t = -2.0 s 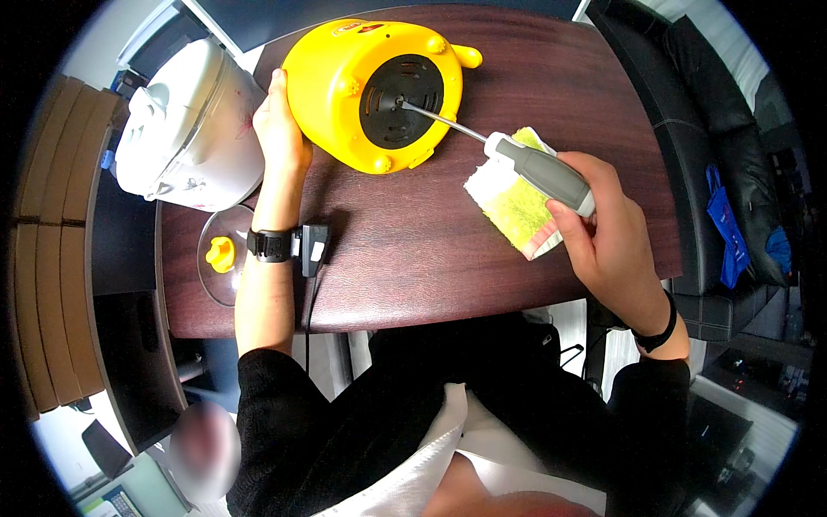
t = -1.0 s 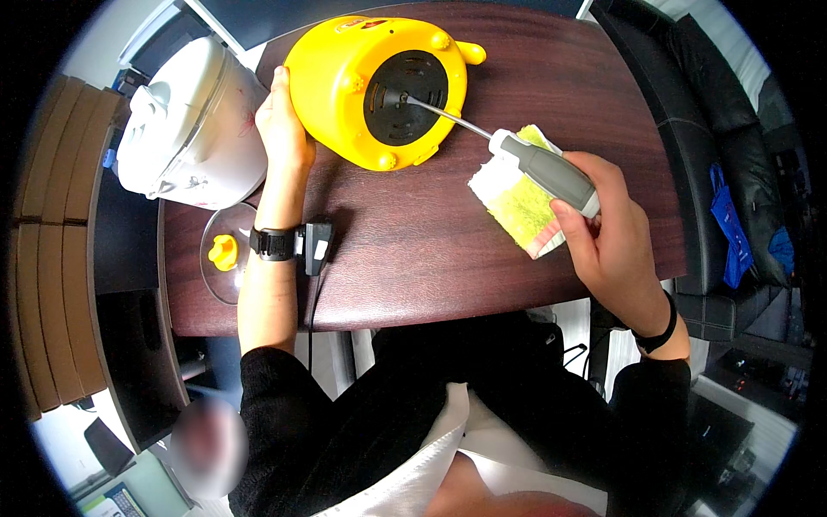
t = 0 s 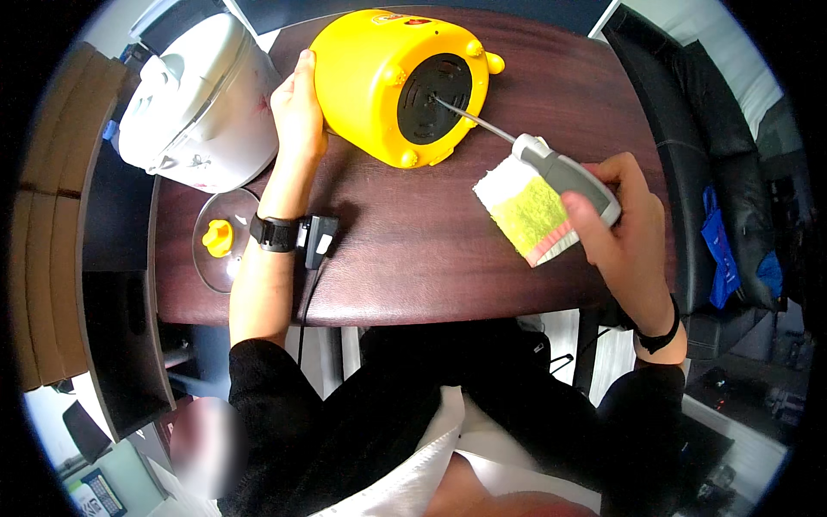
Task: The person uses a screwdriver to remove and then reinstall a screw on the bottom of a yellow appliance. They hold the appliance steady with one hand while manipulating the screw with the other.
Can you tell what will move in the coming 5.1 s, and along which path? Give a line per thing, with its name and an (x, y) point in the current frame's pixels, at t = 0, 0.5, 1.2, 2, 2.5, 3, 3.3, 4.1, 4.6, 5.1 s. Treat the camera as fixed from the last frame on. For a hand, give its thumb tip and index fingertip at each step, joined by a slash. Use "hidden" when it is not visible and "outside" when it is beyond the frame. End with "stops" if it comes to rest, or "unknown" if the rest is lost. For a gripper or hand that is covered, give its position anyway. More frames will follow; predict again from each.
gray and white screwdriver: (543, 159) (532, 182) (536, 177) (532, 166) (535, 160) (538, 162) (535, 166) (529, 161) (533, 169) (534, 173)
right hand: (570, 194)/(584, 182) (558, 226)/(570, 190) (561, 223)/(576, 201) (583, 197)/(573, 180) (595, 175)/(564, 189) (604, 177)/(564, 186) (601, 181)/(559, 189) (589, 186)/(560, 184) (557, 212)/(569, 191) (572, 197)/(560, 208)

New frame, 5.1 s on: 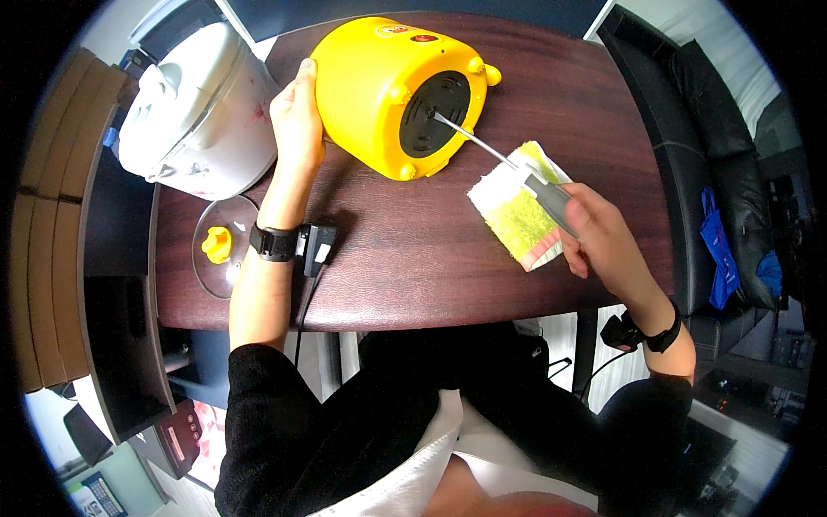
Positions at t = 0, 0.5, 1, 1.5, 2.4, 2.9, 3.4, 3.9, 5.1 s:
gray and white screwdriver: (527, 178) (525, 186) (516, 192) (519, 196) (514, 202) (517, 205) (506, 205) stops
small metal screw: (437, 115) (437, 116) (441, 116) (443, 127) (441, 126) (449, 134) (439, 128) (440, 132) (444, 137)
right hand: (565, 202)/(554, 212) (565, 200)/(540, 220) (541, 216)/(525, 215) (540, 230)/(532, 225) (530, 234)/(528, 223) (539, 215)/(516, 230) (518, 237)/(524, 230) (523, 234)/(522, 234) (526, 233)/(523, 239)

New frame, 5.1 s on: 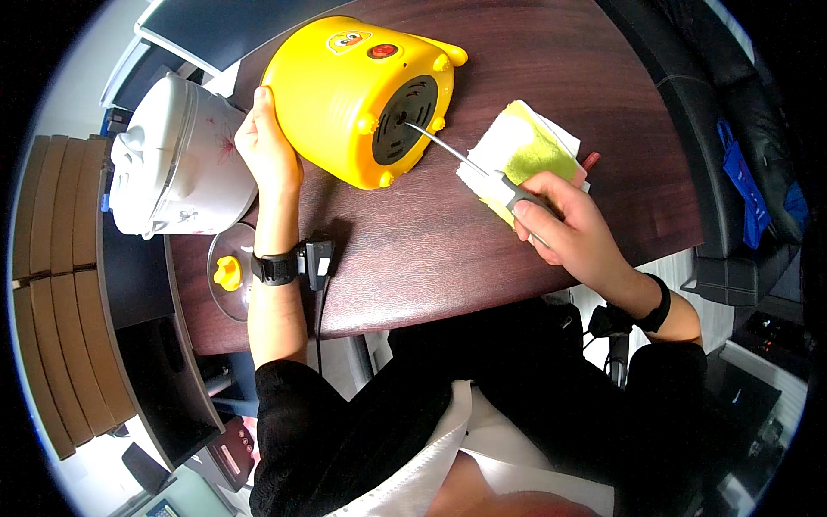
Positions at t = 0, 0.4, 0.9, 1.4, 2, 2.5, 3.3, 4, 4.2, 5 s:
right hand: (518, 207)/(518, 213) (519, 206)/(516, 211) (523, 199)/(510, 209) (516, 210)/(517, 206) (524, 193)/(517, 206) (529, 185)/(519, 204) (517, 209)/(513, 221) (523, 192)/(502, 213) stops

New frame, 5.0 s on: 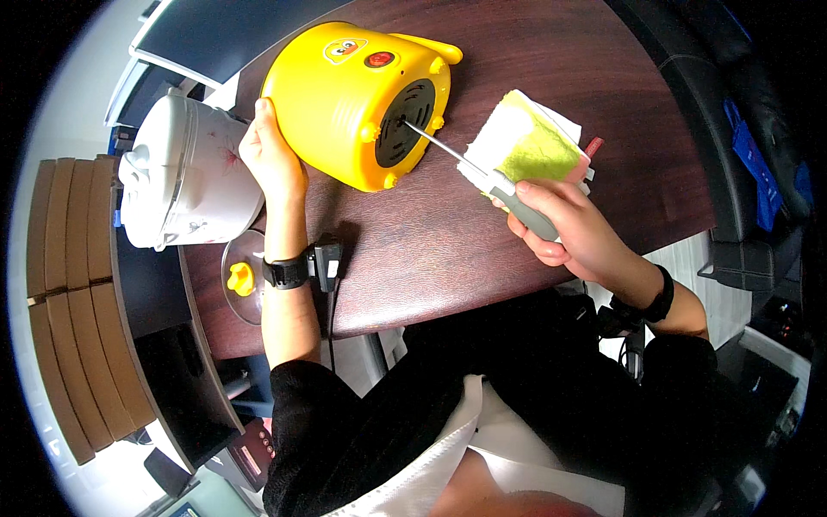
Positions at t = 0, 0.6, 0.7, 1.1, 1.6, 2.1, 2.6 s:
right hand: (522, 186)/(503, 210) (512, 205)/(507, 196) (508, 213)/(510, 197) (510, 191)/(495, 203) (504, 205)/(501, 207) (503, 203)/(502, 209) (508, 192)/(492, 201)

